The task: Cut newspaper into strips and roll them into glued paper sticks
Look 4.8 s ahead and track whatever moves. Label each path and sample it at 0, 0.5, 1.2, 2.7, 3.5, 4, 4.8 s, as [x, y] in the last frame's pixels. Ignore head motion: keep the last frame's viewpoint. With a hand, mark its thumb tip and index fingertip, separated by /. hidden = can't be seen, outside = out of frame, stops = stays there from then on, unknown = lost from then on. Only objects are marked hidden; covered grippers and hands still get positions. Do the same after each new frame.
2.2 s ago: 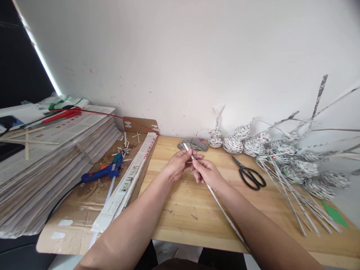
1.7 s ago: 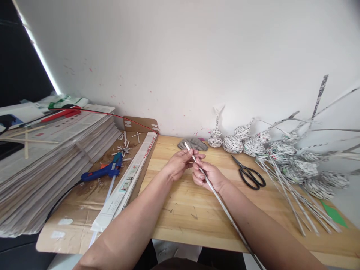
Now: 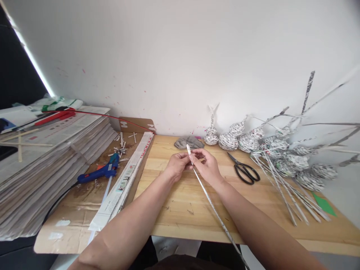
rolled newspaper stick: [211, 202] [216, 206] [220, 202] hidden outside outside outside
blue hot glue gun: [106, 170] [106, 170] [106, 170] [106, 170] [109, 165] [94, 148] [137, 164]
left hand: [197, 155]/[197, 156] [203, 160]/[200, 163] [201, 163]/[202, 166] unknown
right hand: [190, 156]/[192, 152] [195, 155]/[195, 158] [194, 156]/[200, 162] unknown

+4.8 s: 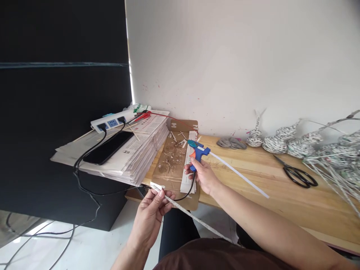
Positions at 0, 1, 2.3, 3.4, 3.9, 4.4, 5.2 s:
rolled newspaper stick: [194, 218] [190, 208] [195, 200] [195, 203] [193, 203] [194, 201] [182, 209]
blue hot glue gun: [198, 152] [194, 153] [196, 157] [192, 158] [195, 152] [198, 156] [191, 167]
left hand: [166, 192]/[163, 191] [162, 183]/[160, 183] [166, 157]/[164, 158] [171, 159]/[167, 161] [170, 158]/[167, 159] [169, 161]/[168, 161] [158, 170]/[159, 168]
right hand: [190, 157]/[191, 163] [188, 156]/[188, 169] [190, 160]/[193, 173] [190, 161]/[192, 175] [193, 155]/[194, 168] [189, 166]/[187, 172] [179, 180]/[182, 185]

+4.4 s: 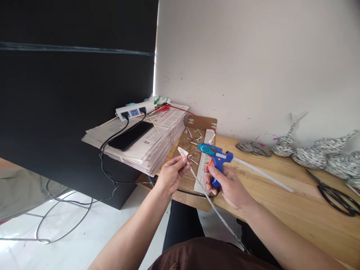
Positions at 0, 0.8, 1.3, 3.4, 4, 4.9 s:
rolled newspaper stick: [211, 203] [201, 210] [197, 212] [198, 212] [190, 216] [191, 218]
blue hot glue gun: [217, 157] [208, 168] [206, 175] [207, 177] [213, 185] [208, 178]
left hand: [187, 158]/[186, 157] [177, 166]/[178, 163] [177, 169]/[178, 165] [177, 168]/[178, 164] [165, 175]/[165, 172] [169, 179]/[168, 174]
right hand: [210, 166]/[206, 172] [200, 180]/[201, 185] [200, 189]/[196, 187] [202, 190]/[204, 197] [217, 189]/[207, 201] [210, 182]/[201, 190]

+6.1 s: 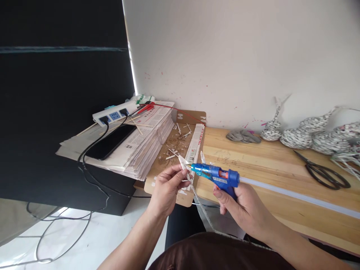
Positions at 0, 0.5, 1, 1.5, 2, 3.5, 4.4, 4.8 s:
rolled newspaper stick: [204, 212] [205, 211] [203, 211] [202, 211] [201, 212] [201, 215] [199, 215] [200, 220]
blue hot glue gun: [220, 176] [219, 177] [219, 178] [215, 181] [215, 176] [218, 174] [212, 171] [202, 188]
left hand: [186, 171]/[187, 167] [187, 171]/[188, 168] [185, 172]/[185, 168] [182, 171]/[182, 168] [182, 172]/[183, 168] [180, 173]/[180, 169] [176, 171]/[176, 169] [182, 178]/[183, 176]
right hand: [215, 192]/[214, 194] [215, 192]/[214, 196] [214, 192]/[211, 185] [211, 196]/[208, 192] [210, 190]/[205, 189] [213, 187]/[214, 196] [215, 178]/[210, 193] [211, 192]/[210, 217]

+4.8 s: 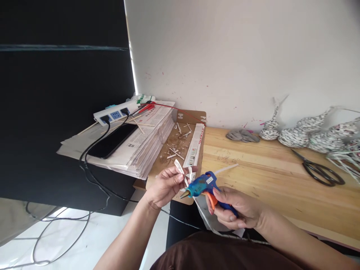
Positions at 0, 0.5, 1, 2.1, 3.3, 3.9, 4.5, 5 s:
rolled newspaper stick: [204, 216] [203, 215] [202, 199] [202, 201] [207, 198] [209, 200] [211, 203] [211, 198]
blue hot glue gun: [205, 185] [204, 186] [227, 160] [231, 162] [233, 164] [243, 158] [239, 152] [241, 153]
stack of newspaper strips: [193, 154] [193, 154] [193, 154] [193, 154] [205, 157] [211, 159] [217, 161] [216, 160]
left hand: [185, 176]/[186, 174] [185, 177]/[184, 177] [173, 156]/[171, 156] [203, 159]/[201, 158] [208, 156]/[206, 155] [212, 159]/[210, 158] [218, 160]/[214, 159] [214, 155]/[211, 155]
right hand: [213, 190]/[212, 213] [214, 190]/[213, 209] [229, 164]/[221, 176] [227, 164]/[218, 167] [229, 165]/[220, 169] [238, 160]/[231, 162] [233, 152]/[228, 155] [235, 154]/[229, 156]

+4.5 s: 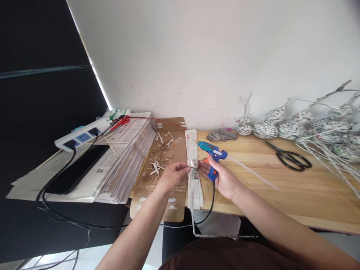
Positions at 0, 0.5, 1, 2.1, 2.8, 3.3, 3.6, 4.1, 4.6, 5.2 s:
rolled newspaper stick: [192, 216] [192, 211] [205, 192] [204, 189] [202, 227] [196, 226] [189, 228] [195, 235] [192, 241] [191, 238]
blue hot glue gun: [214, 155] [216, 156] [223, 147] [203, 133] [213, 163] [216, 164] [209, 174] [204, 190] [202, 188] [200, 188]
left hand: [194, 168]/[192, 167] [190, 164]/[189, 163] [187, 135]/[187, 134] [183, 136]/[182, 136] [179, 180]/[179, 180] [168, 187]/[170, 186] [160, 187]/[162, 185] [167, 187]/[170, 187] [168, 189]/[171, 186] [166, 188]/[169, 185]
right hand: [208, 157]/[205, 160] [210, 158]/[206, 160] [216, 148]/[214, 152] [200, 131]/[198, 137] [208, 165]/[204, 167] [208, 168]/[204, 168] [203, 184]/[196, 185] [195, 208]/[192, 205] [194, 205]/[193, 205] [192, 205]/[191, 205]

